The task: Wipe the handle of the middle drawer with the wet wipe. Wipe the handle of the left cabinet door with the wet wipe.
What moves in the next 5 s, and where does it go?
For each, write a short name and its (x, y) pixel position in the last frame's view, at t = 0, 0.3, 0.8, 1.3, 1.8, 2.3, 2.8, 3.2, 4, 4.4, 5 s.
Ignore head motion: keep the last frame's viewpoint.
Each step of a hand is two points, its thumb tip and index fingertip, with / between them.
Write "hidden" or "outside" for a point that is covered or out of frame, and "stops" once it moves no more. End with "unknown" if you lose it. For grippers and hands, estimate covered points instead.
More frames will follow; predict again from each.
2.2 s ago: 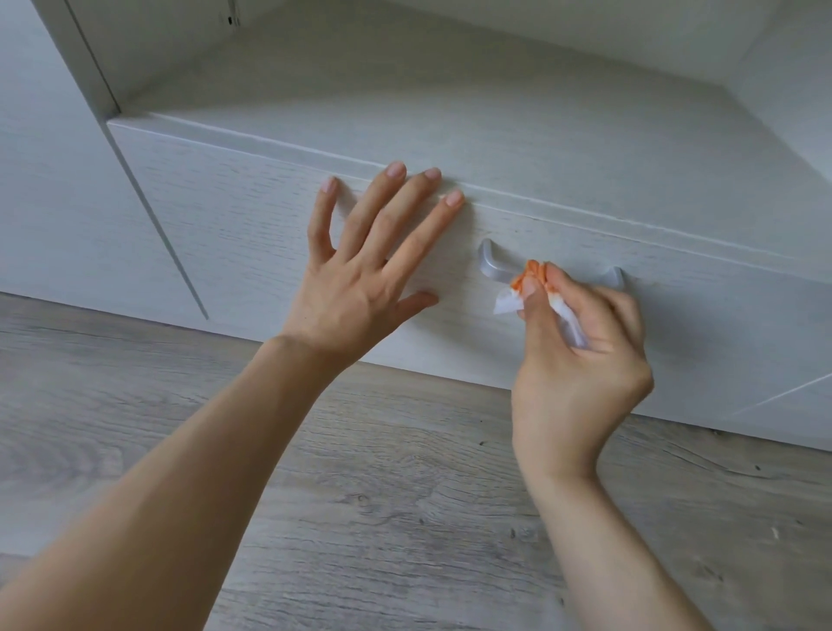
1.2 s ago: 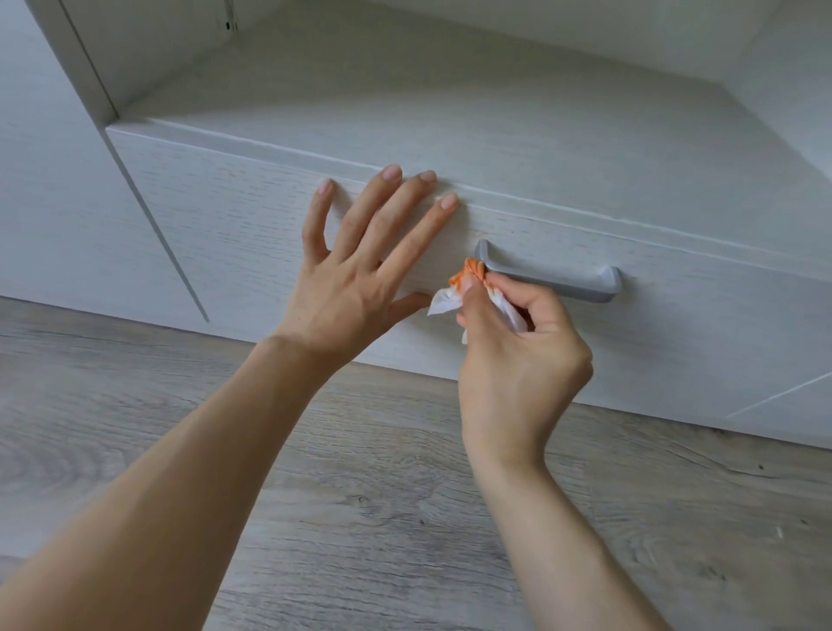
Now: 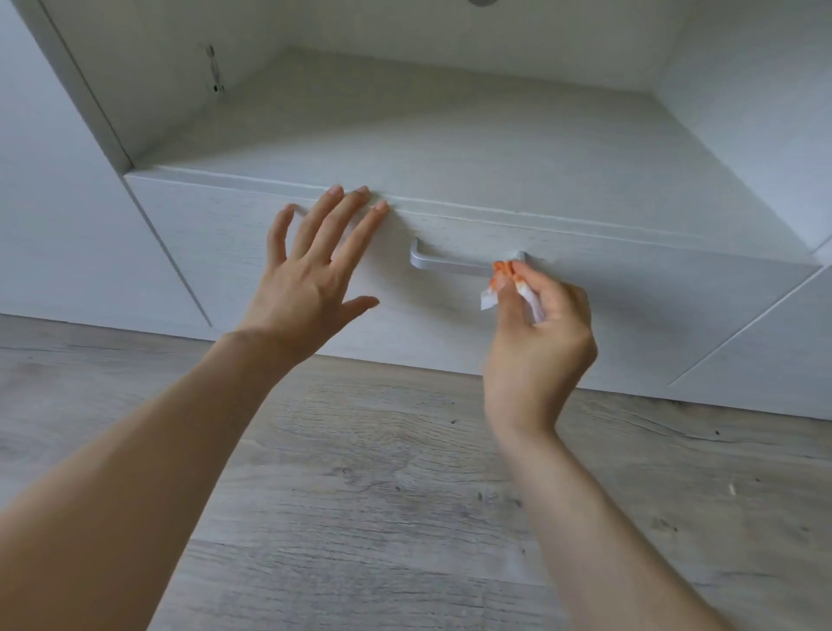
white wet wipe with orange stains: (512, 289) (485, 228) hidden hidden hidden hidden hidden outside outside outside outside
left hand: (368, 299)/(371, 201) (356, 299)/(372, 192) outside unknown
right hand: (508, 284)/(510, 264) (476, 219)/(470, 206) unknown

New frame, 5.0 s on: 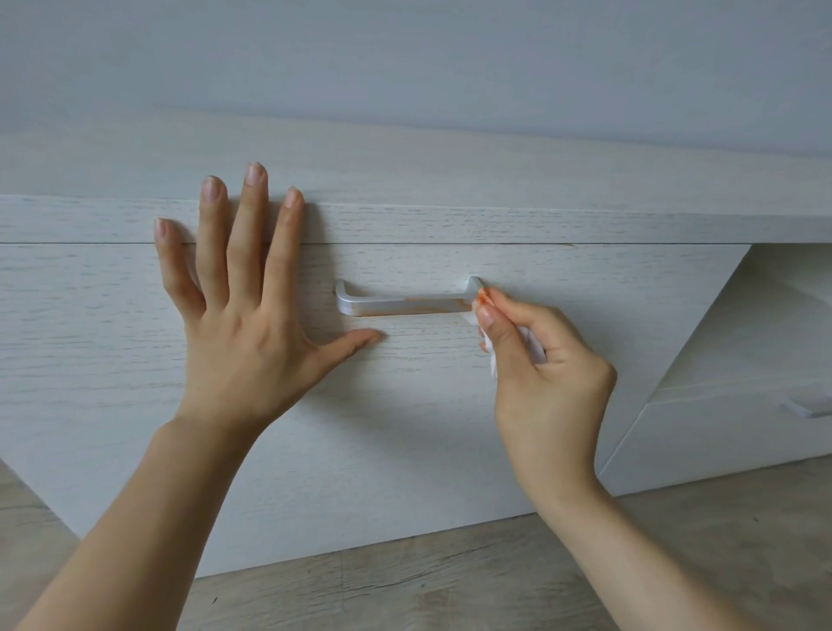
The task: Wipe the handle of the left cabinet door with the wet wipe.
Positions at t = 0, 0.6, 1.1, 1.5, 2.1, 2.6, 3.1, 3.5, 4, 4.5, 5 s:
white wet wipe with orange stains: (504, 327) (498, 326) (511, 320) (486, 312) (484, 314) (485, 327) (442, 331) (452, 311) (435, 327) (468, 328) (428, 327)
left hand: (376, 305)/(273, 184) (375, 308)/(292, 196) (376, 307)/(289, 199) (377, 307)/(291, 201) (377, 307)/(291, 202) (376, 307)/(292, 201) (376, 306)/(292, 199) (373, 307)/(294, 204) (366, 316)/(296, 222) stops
right hand: (490, 299)/(491, 280) (477, 307)/(480, 301) (495, 301)/(499, 283) (477, 297)/(477, 282) (470, 301)/(476, 282) (468, 308)/(474, 288) (437, 314)/(440, 293) (433, 301)/(431, 284) (430, 312)/(436, 290) (449, 313)/(452, 291) (418, 311)/(425, 295)

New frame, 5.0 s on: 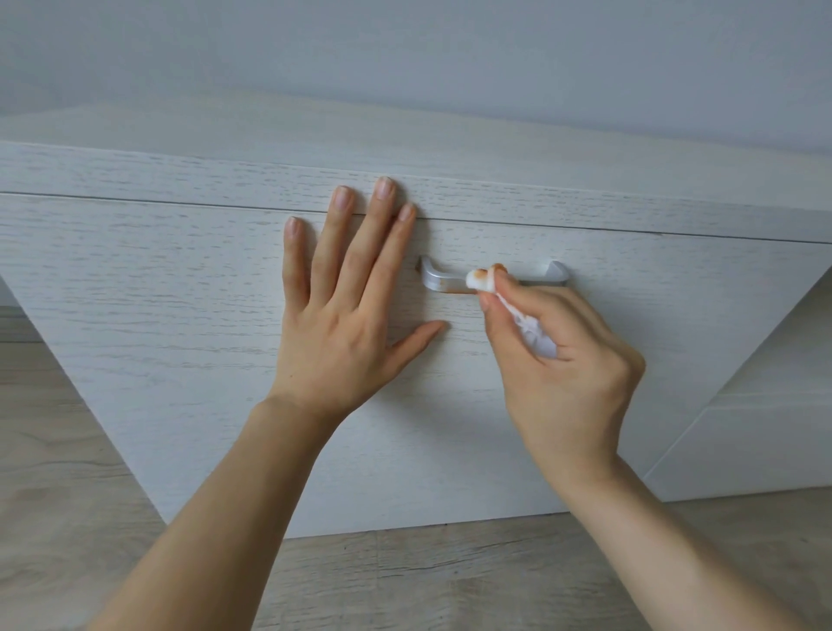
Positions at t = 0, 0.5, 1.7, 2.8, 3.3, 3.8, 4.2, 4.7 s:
white wet wipe with orange stains: (511, 308) (520, 307) (496, 310) (464, 304) (463, 301) (482, 282) (478, 305) (598, 296)
left hand: (440, 295)/(390, 196) (442, 297)/(393, 196) (436, 298)/(390, 199) (413, 303)/(370, 211) (415, 302)/(371, 210) (396, 303)/(356, 209) (395, 303)/(351, 210) (399, 304)/(359, 209)
right hand: (502, 291)/(510, 275) (497, 292)/(503, 273) (480, 292)/(486, 281) (452, 287)/(456, 277) (448, 279)/(451, 272) (455, 265)/(459, 254) (457, 290)/(460, 277) (592, 267)/(589, 267)

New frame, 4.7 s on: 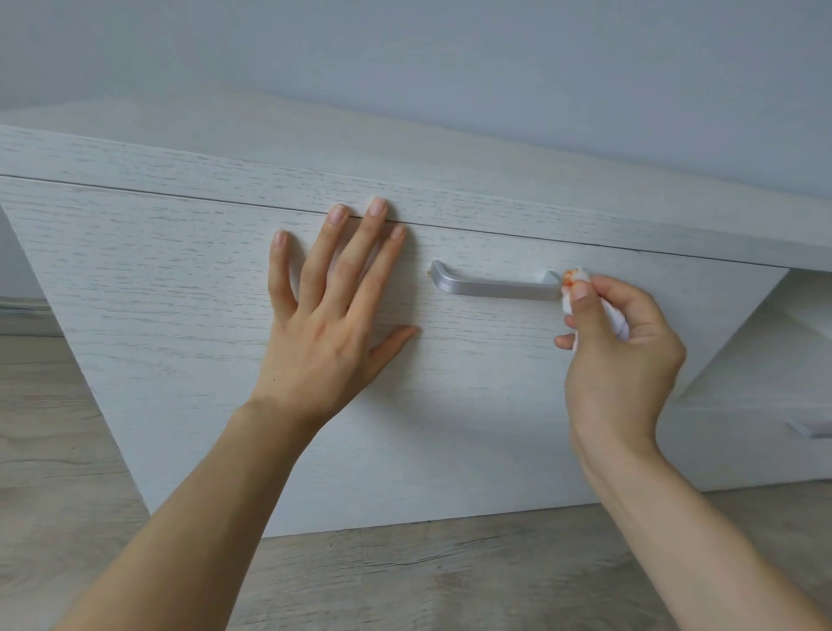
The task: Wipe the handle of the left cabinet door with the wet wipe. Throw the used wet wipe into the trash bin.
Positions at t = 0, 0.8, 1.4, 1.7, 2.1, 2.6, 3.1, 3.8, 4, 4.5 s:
white wet wipe with orange stains: (589, 303) (565, 249) outside outside hidden hidden outside outside outside outside
left hand: (407, 305)/(380, 215) (445, 288)/(416, 169) outside unknown
right hand: (584, 277)/(582, 277) (544, 229)/(547, 218) outside outside unknown

